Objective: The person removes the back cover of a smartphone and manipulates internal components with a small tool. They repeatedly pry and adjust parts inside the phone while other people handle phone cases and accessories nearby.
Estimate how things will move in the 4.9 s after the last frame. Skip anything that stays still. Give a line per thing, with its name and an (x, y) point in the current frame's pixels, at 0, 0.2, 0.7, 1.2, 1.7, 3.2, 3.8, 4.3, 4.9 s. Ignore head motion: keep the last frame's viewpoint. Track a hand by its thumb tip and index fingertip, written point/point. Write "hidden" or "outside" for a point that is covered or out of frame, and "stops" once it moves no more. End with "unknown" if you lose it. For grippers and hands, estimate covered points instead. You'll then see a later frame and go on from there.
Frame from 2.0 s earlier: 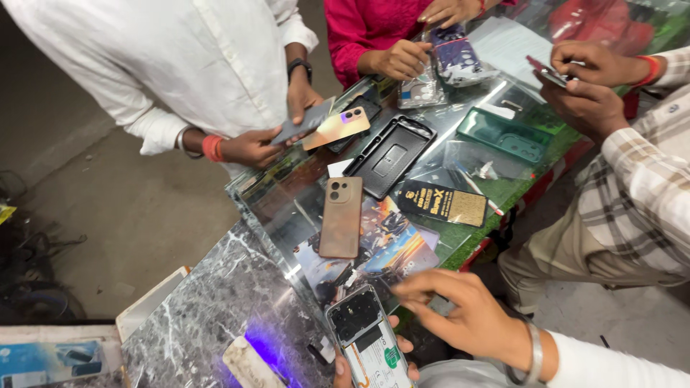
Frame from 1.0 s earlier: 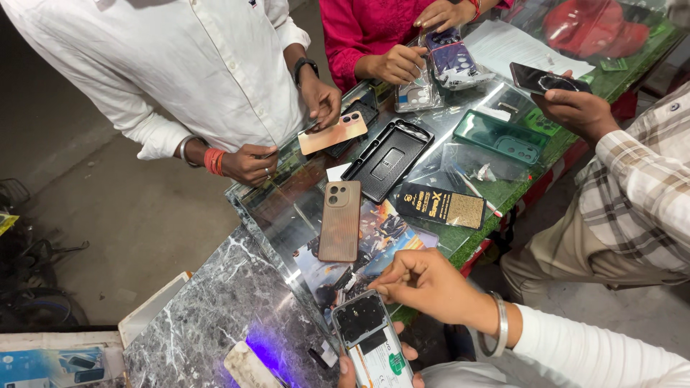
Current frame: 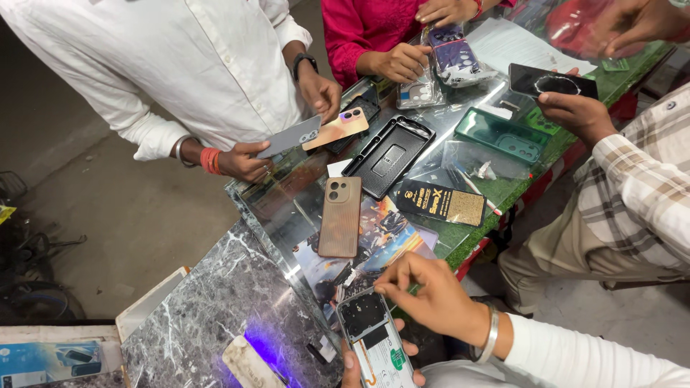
opened smartphone with exposed battery: (377, 345) (380, 345) (366, 338) (397, 350) (327, 340) (343, 344) (347, 344) (346, 343) (348, 349)
left hand: (344, 350)/(372, 313) (343, 346)/(381, 314) (309, 343)/(369, 302) (331, 331)/(402, 315) (332, 347)/(325, 311) (359, 354)/(328, 315) (361, 356)/(330, 316) (363, 352)/(326, 315) (365, 360)/(336, 313)
right hand: (385, 288)/(410, 287) (383, 290)/(414, 290) (459, 340)/(442, 321) (391, 291)/(372, 292) (382, 343)/(376, 335) (382, 338)/(391, 333) (379, 331)/(389, 326) (382, 334)/(383, 316) (442, 349)/(430, 333)

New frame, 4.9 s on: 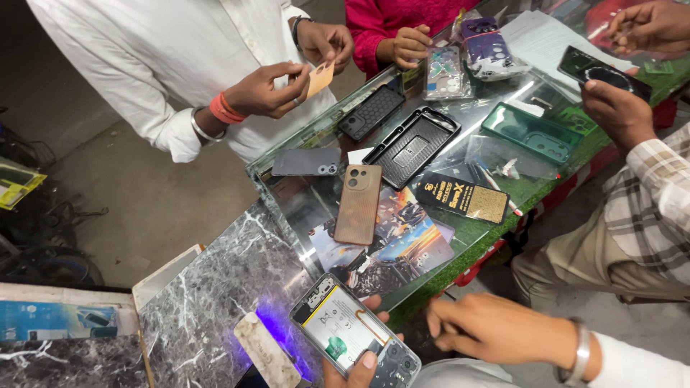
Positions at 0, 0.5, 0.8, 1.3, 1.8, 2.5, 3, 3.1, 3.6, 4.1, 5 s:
opened smartphone with exposed battery: (355, 335) (371, 340) (379, 344) (381, 343) (383, 341) stops
left hand: (372, 348)/(345, 300) (388, 361)/(352, 317) (397, 363)/(365, 316) (399, 360)/(371, 310) (397, 357)/(370, 308) (407, 356)/(375, 306) (404, 361)/(372, 311) (404, 359)/(373, 310) (405, 359)/(374, 308) stops
right hand: (449, 344)/(438, 327) (389, 315)/(397, 308) (393, 316)/(402, 310) (392, 311)/(403, 307) (394, 309)/(405, 307) (396, 305)/(404, 302) (397, 309)/(407, 305) (394, 306)/(404, 304) (396, 303)/(407, 303) (397, 308)/(408, 308) (394, 292)/(401, 291)

